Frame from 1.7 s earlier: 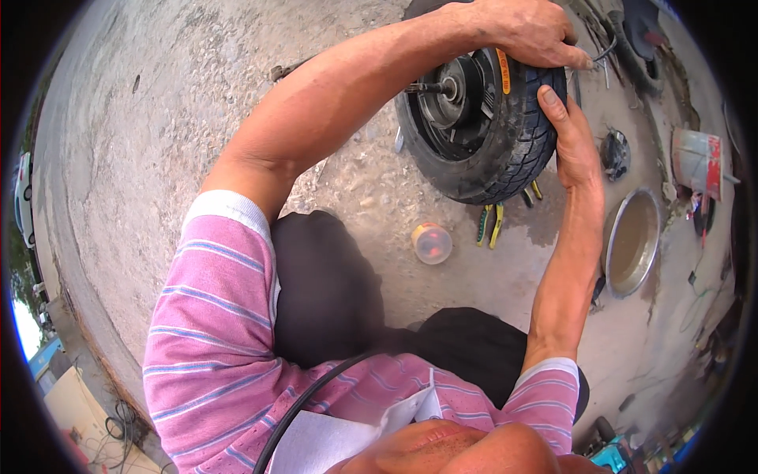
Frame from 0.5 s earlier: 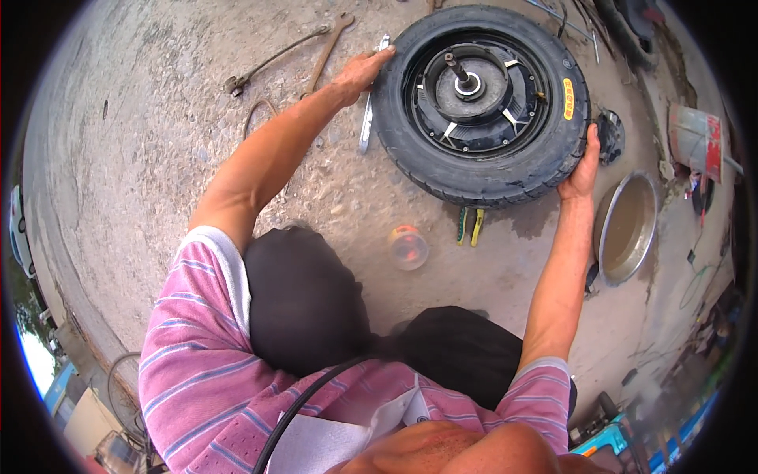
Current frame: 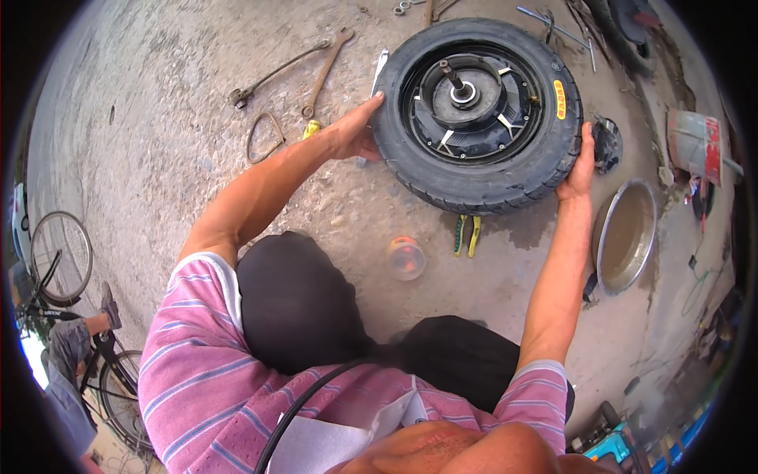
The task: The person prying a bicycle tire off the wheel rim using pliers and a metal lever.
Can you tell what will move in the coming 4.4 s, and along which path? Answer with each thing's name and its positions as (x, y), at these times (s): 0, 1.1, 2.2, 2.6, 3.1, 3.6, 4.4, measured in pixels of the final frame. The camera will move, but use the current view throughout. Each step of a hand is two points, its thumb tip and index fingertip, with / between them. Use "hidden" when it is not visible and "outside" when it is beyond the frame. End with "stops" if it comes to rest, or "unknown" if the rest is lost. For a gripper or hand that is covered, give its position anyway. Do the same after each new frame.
black scooter wheel with tire: (476, 114) (416, 93) (397, 100) (412, 105) (414, 130) (409, 140) (403, 134)
left hand: (381, 96)/(394, 119) (313, 87)/(339, 86) (309, 123)/(336, 126) (318, 119)/(338, 122) (316, 96)/(313, 99) (297, 107)/(313, 108) (288, 105)/(307, 105)
right hand: (589, 124)/(559, 110) (539, 106)/(505, 90) (483, 89)/(485, 75) (515, 131)/(510, 111) (508, 143)/(503, 131) (494, 147)/(506, 139) (541, 143)/(513, 143)

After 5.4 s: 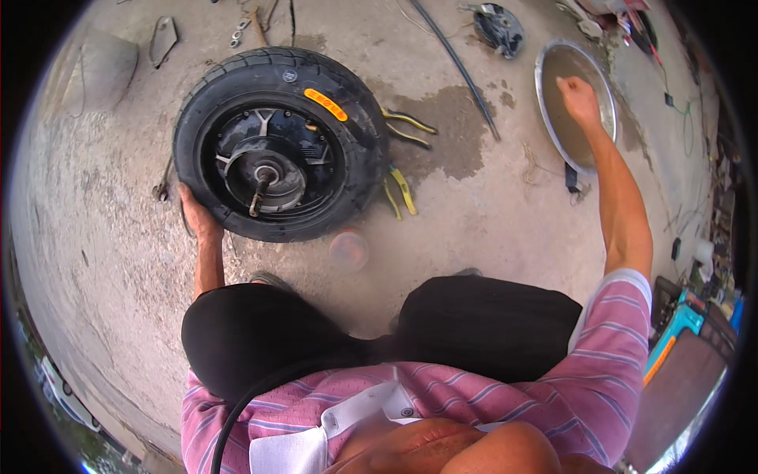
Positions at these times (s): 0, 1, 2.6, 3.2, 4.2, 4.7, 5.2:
black scooter wheel with tire: (281, 145) (291, 138) (313, 141) (263, 150) (254, 162) (247, 159) (232, 158)
flat silver tire lever: hidden hidden hidden (148, 176) (221, 280) (232, 261) (228, 221)
left hand: (179, 185)/(196, 172) (187, 178)/(207, 169) (227, 135)/(228, 126) (150, 200)/(147, 195) (217, 309)/(214, 284) (216, 287)/(222, 272) (203, 231)/(211, 233)
right hand: (558, 79)/(563, 84) (548, 65)/(558, 57) (362, 63)/(377, 63) (268, 69)/(318, 61) (275, 115)/(326, 68) (271, 103)/(325, 57) (249, 91)/(301, 52)

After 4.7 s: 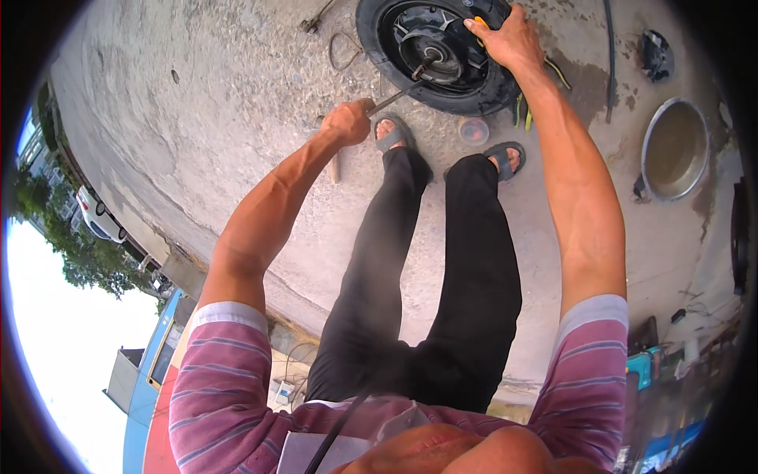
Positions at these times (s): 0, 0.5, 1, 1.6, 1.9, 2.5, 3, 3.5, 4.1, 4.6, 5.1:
flat silver tire lever: (385, 103) (400, 77) (404, 113) (406, 120) (405, 124) (442, 127) (445, 129) (449, 136) (501, 142) (425, 79) (426, 72)
left hand: (367, 118)/(371, 108) (378, 78)/(378, 79) (398, 131)/(395, 119) (397, 138)/(388, 136) (401, 136)/(388, 146) (450, 146)/(443, 160) (455, 149)/(451, 164) (455, 158)/(449, 167) (520, 170)/(521, 188) (410, 91)/(407, 94) (408, 77)/(399, 86)
right hand: (475, 20)/(523, 7) (463, 5)/outside (458, 18)/(505, 7) (462, 30)/(506, 17) (459, 13)/(490, 2) outside outside (453, 10)/outside (462, 15)/outside stops

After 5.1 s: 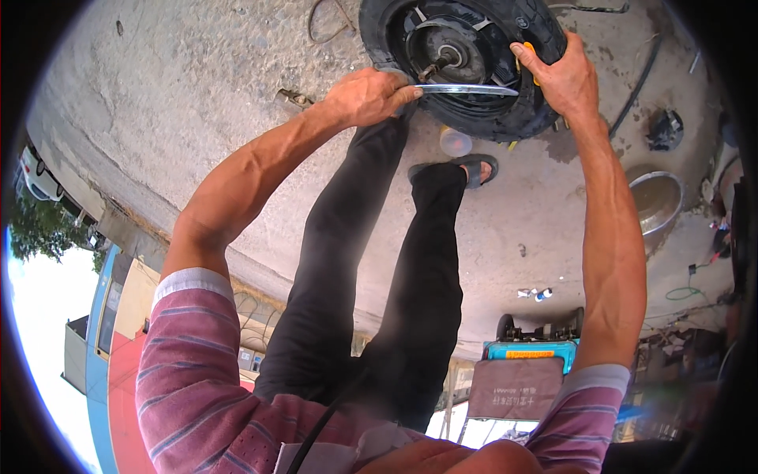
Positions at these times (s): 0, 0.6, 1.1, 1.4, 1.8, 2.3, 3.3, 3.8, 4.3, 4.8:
flat silver tire lever: (441, 89) (444, 84) (448, 86) (447, 85) (455, 96) (548, 172) (546, 188) (547, 181) (454, 162) (433, 85)
left hand: (418, 92)/(401, 94) (424, 90)/(400, 94) (426, 90)/(406, 92) (424, 87)/(407, 89) (442, 102)/(419, 106) (572, 187)/(569, 198) (553, 207)/(551, 223) (566, 229)/(557, 229) (433, 196)/(444, 192) (424, 114)/(416, 99)
right hand: (516, 48)/(559, 34) (515, 45)/(556, 33) (517, 47)/(556, 34) (515, 46)/(555, 33) (516, 47)/(557, 31) (509, 42)/(547, 29) (509, 40)/(562, 24) (518, 44)/(570, 28) (507, 33)/(559, 19) unknown

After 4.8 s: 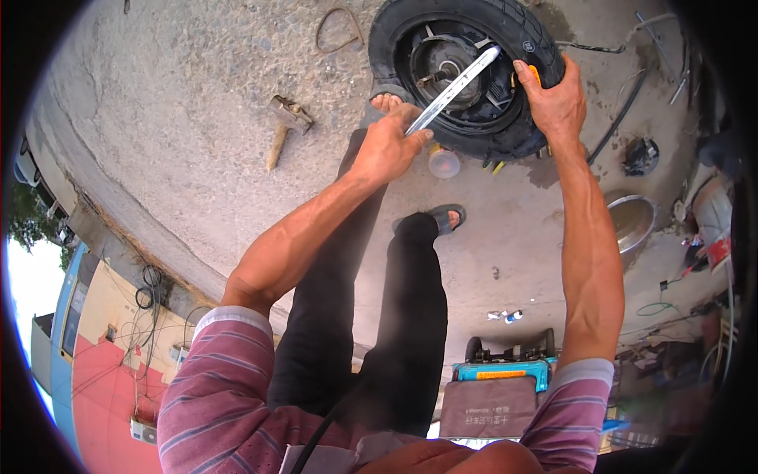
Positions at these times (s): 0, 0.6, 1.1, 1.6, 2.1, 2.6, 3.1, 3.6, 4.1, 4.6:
black scooter wheel with tire: (464, 72) (465, 72) (466, 71) (472, 60) (482, 63) (474, 66) (466, 71) (468, 70) (474, 59) (475, 61)
flat silver tire lever: (438, 105) (459, 96) (447, 85) (445, 48) (451, 14) (424, 80) (450, 84) (457, 80) (436, 53) (416, 33)
left hand: (429, 132)/(420, 118) (451, 115)/(438, 127) (439, 99)/(424, 109) (445, 56)/(415, 80) (448, 10)/(405, 15) (412, 101)/(406, 119) (445, 102)/(442, 123) (457, 91)/(453, 112) (428, 60)/(412, 94) (412, 40)/(368, 63)

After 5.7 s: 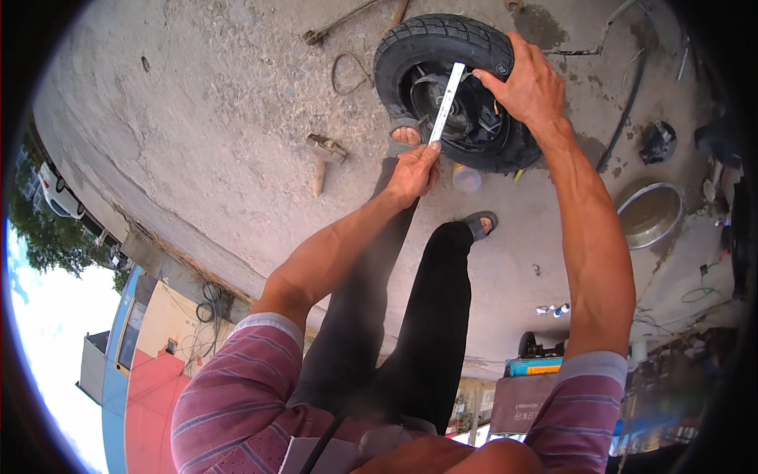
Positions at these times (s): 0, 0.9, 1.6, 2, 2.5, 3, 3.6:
flat silver tire lever: (441, 123) (405, 17) outside (385, 15) (390, 86) (436, 111) (442, 106)
left hand: (434, 142)/(437, 165) (393, 16)/(399, 26) outside (343, 4)/(335, 8) (369, 88)/(349, 95) (432, 134)/(437, 155) (442, 122)/(449, 145)
right hand: (483, 74)/(512, 36) (484, 68)/(515, 38) (477, 57)/(510, 40) (476, 54)/(505, 33) stops

